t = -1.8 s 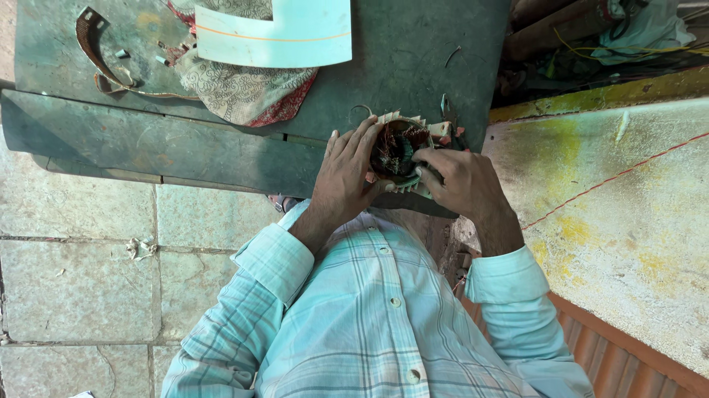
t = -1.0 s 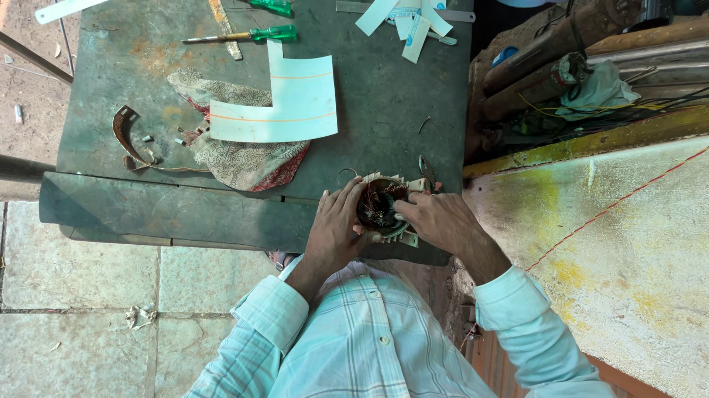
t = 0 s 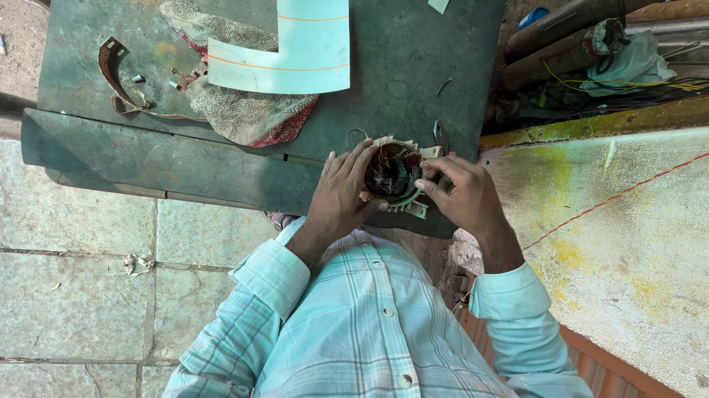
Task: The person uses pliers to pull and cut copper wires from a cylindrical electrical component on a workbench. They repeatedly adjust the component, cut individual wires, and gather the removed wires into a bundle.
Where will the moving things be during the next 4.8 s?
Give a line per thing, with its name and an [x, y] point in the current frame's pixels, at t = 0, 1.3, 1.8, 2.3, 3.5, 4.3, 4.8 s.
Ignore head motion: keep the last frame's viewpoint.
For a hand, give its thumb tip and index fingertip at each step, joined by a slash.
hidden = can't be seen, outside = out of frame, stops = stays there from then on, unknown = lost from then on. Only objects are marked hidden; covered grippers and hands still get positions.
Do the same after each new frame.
finned cylindrical motor stator with copper windings: [393, 172] [394, 173] [395, 174] [394, 175] [418, 177] [414, 171] [404, 172]
left hand: [384, 207]/[372, 143] [388, 210]/[374, 145] [388, 210]/[373, 146] [387, 210]/[372, 145] [422, 173]/[410, 174] [416, 195]/[411, 179] [399, 191]/[394, 180]
right hand: [419, 183]/[425, 164] [426, 194]/[424, 188] [429, 173]/[431, 166] [425, 159]/[424, 160] [425, 218]/[426, 214] [423, 194]/[424, 190] [411, 186]/[408, 170]

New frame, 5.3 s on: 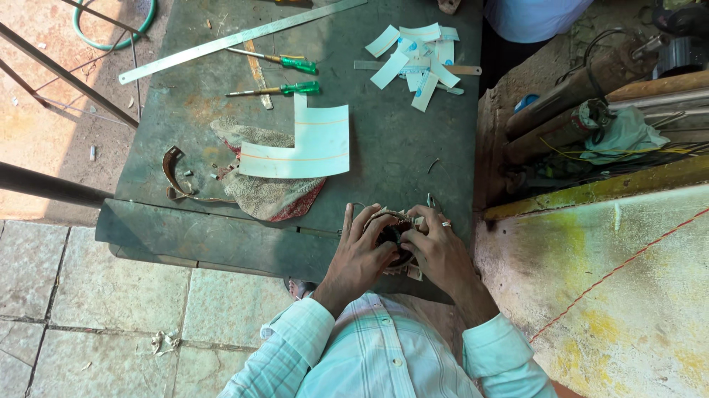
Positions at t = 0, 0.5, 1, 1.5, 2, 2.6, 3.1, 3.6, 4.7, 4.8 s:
pliers with red and black handles: [433, 206] [433, 206] [433, 206] [433, 206] [433, 206] [441, 226] [523, 264] [450, 267] [433, 217] [427, 216]
left hand: [396, 261]/[391, 252] [398, 252]/[392, 243] [395, 233]/[391, 227] [394, 229]/[387, 227] [388, 231]/[389, 227] [388, 238]/[388, 226] [390, 236]/[387, 221] [387, 233]/[388, 219] [388, 226]/[390, 210] [389, 227]/[390, 210]
right hand: [406, 248]/[407, 238] [415, 231]/[423, 226] [427, 244]/[433, 235] [392, 280]/[393, 248] [392, 276]/[392, 248] [437, 258]/[452, 233] [521, 276]/[495, 248] [454, 291]/[459, 272] [423, 243]/[425, 216] [421, 238]/[425, 216]

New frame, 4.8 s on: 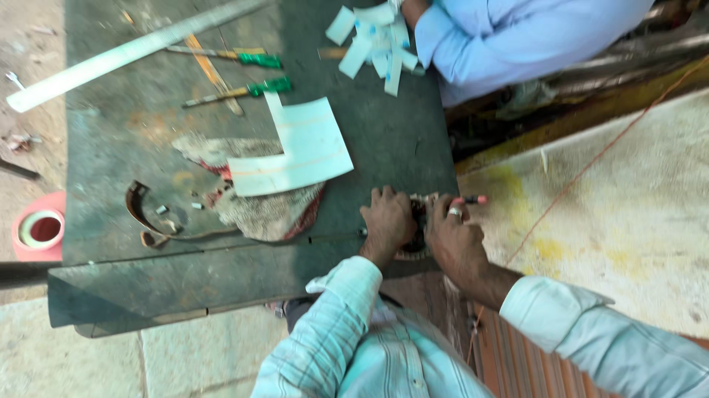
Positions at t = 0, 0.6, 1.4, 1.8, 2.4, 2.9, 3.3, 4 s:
finned cylindrical motor stator with copper windings: [413, 227] [416, 234] [419, 237] [415, 242] [421, 249] stops
pliers with red and black handles: [460, 201] [455, 204] [433, 236] [435, 252] [470, 234] [446, 203] stops
thin copper wire strand: hidden hidden hidden hidden hidden hidden [523, 259] [508, 241]
left hand: [408, 219]/[403, 203] [417, 219]/[409, 213] [417, 226]/[411, 214] [412, 227]/[407, 215] [394, 228]/[387, 225] [480, 256]/[475, 255] [524, 264]/[516, 267] [500, 250]/[494, 251]
right hand: [453, 222]/[452, 202] [462, 250]/[465, 238] [453, 248]/[460, 248] [453, 267]/[467, 268] [474, 258]/[469, 236] [503, 241]/[496, 209] [528, 263]/[527, 255] [520, 243]/[523, 229]

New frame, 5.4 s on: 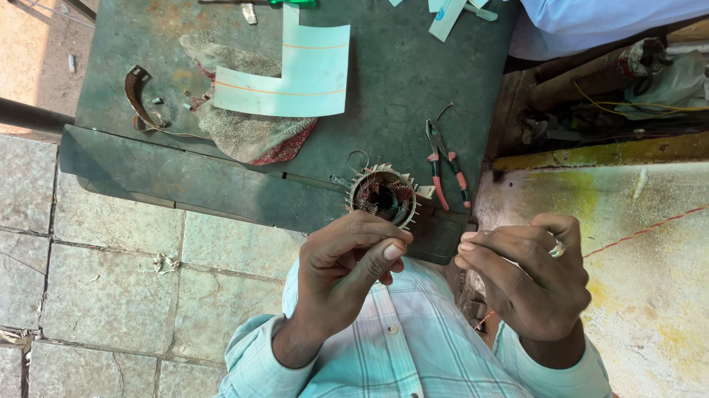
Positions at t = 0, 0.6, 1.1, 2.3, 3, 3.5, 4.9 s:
finned cylindrical motor stator with copper windings: [382, 199] [382, 199] [382, 199] [382, 199] [382, 199] [382, 199] [384, 239]
thin copper wire strand: [434, 248] [446, 263] [456, 263] [469, 134] hidden hidden hidden
left hand: [395, 248]/[405, 240] [399, 260]/[410, 247] [410, 270]/[420, 250] [298, 242]/[298, 224] [314, 242]/[310, 224] [326, 203]/[327, 170] [341, 252]/[340, 242]
right hand: [453, 258]/[469, 249] [459, 287]/[487, 277] [474, 286]/[499, 276] [475, 146]/[482, 147] [490, 181]/[486, 185] [399, 262]/[411, 243] [438, 254]/[432, 244]

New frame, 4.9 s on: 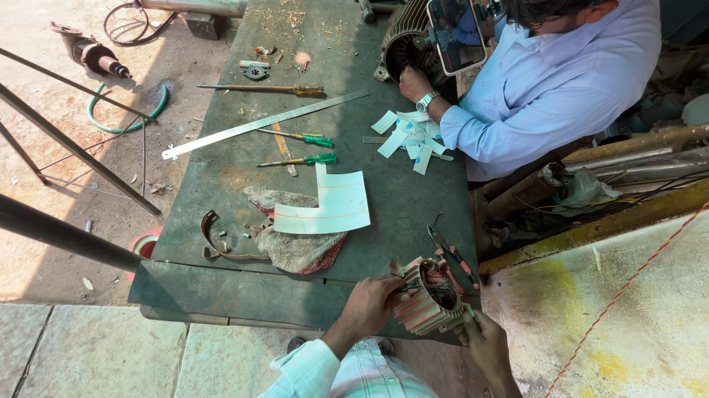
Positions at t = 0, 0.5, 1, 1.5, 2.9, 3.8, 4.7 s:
finned cylindrical motor stator with copper windings: [427, 295] [403, 316] [403, 290] [404, 283] [377, 263] [380, 263] [384, 263]
pliers with red and black handles: [449, 252] [449, 252] [449, 252] [449, 252] [445, 261] [433, 262] [433, 262]
left hand: [407, 295]/[402, 291] [412, 317]/[417, 327] [408, 271]/[407, 270] [411, 283]/[403, 274] [385, 229]/[378, 229] [394, 221]/[374, 234] [394, 225]/[375, 233]
right hand: [465, 314]/[457, 310] [422, 282]/[418, 285] [490, 288]/[498, 265] [551, 268]/[497, 260] [451, 269]/[453, 277] [365, 283]/[372, 279] [362, 290]/[393, 241]

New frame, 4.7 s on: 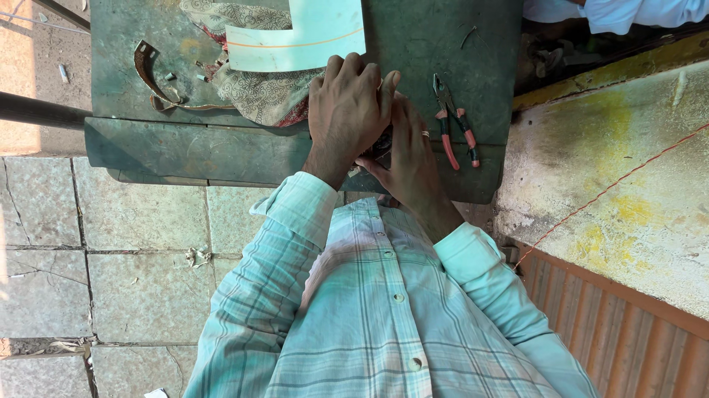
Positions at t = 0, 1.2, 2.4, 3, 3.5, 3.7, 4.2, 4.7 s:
finned cylindrical motor stator with copper windings: [379, 133] [374, 130] [375, 127] [379, 129] [378, 129] [386, 130] [389, 120] [385, 129]
left hand: [397, 74]/[371, 85] [400, 80]/[373, 90] [396, 70]/[375, 83] [398, 67]/[377, 81] [398, 72]/[380, 78] [400, 72]/[383, 81] [406, 91]/[393, 90] [412, 148]/[412, 99]
right hand: [354, 163]/[394, 99] [357, 152]/[388, 85] [364, 154]/[390, 89] [376, 153]/[397, 89] [378, 151]/[399, 90] [388, 151]/[406, 95] [371, 190]/[373, 147] [352, 176]/[377, 150]

